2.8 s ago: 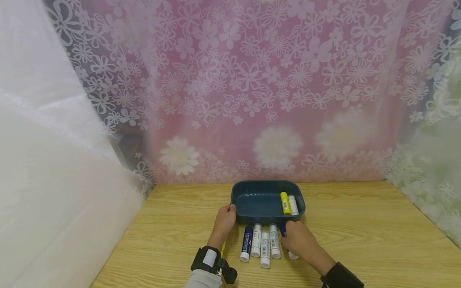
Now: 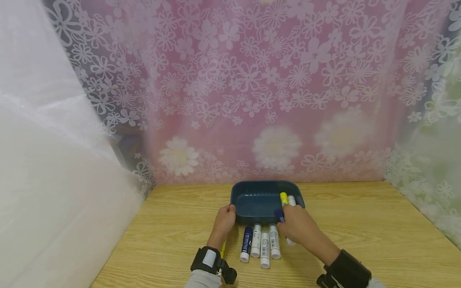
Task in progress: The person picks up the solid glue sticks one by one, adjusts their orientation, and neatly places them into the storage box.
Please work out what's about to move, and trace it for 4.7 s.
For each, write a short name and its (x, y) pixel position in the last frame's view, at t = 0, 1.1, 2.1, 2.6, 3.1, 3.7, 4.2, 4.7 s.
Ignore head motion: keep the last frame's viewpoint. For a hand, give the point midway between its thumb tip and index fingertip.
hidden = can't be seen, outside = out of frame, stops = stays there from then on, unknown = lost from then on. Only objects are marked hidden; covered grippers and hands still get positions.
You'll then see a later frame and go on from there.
dark blue glue stick: (285, 228) (284, 212) (283, 193) (280, 185) (280, 185) (278, 198) (276, 204) (276, 204)
right hand: (285, 220) (285, 210) (285, 190) (283, 182) (281, 182) (282, 193) (279, 197) (279, 198)

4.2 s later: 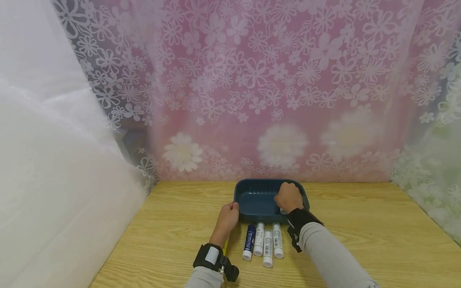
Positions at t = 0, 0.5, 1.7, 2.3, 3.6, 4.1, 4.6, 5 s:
right hand: (284, 197) (284, 197) (283, 200) (282, 201) (285, 198) (283, 192) (286, 187) (283, 185)

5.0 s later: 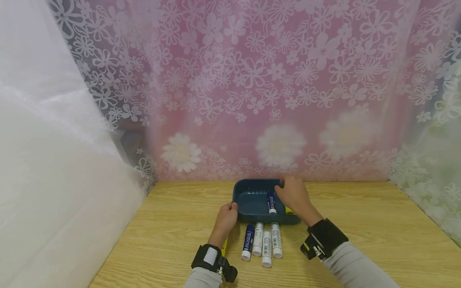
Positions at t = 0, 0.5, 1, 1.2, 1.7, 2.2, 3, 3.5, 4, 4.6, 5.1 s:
white glue stick: (276, 241) (276, 241) (276, 241) (276, 241) (276, 241) (280, 242) (282, 242) (282, 242) (283, 241) (282, 238) (283, 235)
right hand: (281, 185) (281, 201) (279, 220) (280, 228) (279, 233) (282, 235) (283, 237) (283, 238) (284, 237) (283, 235) (282, 230)

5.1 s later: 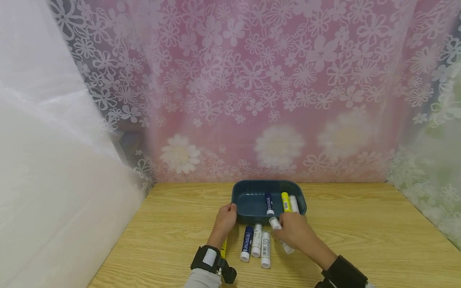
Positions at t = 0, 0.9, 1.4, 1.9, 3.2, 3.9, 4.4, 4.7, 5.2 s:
white glue stick: (282, 235) (283, 218) (282, 205) (284, 195) (282, 195) (279, 198) (278, 201) stops
right hand: (281, 231) (284, 215) (284, 202) (284, 195) (284, 191) (281, 194) (280, 196) stops

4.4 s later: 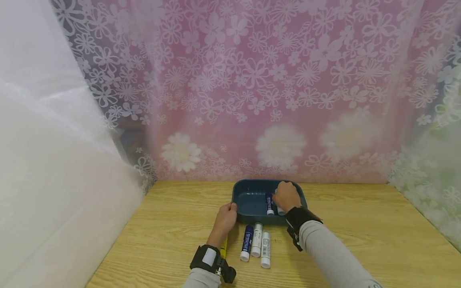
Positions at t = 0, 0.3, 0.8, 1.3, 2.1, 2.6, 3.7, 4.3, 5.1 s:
right hand: (281, 197) (281, 198) (280, 200) (280, 199) (279, 201) (279, 201) (286, 194) (301, 186) (306, 198)

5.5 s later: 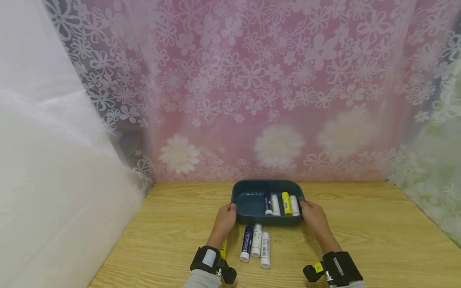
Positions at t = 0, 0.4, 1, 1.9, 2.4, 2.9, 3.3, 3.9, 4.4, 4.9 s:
left hand: (238, 203) (238, 203) (238, 204) (236, 207) (224, 203) (226, 222) (229, 234) stops

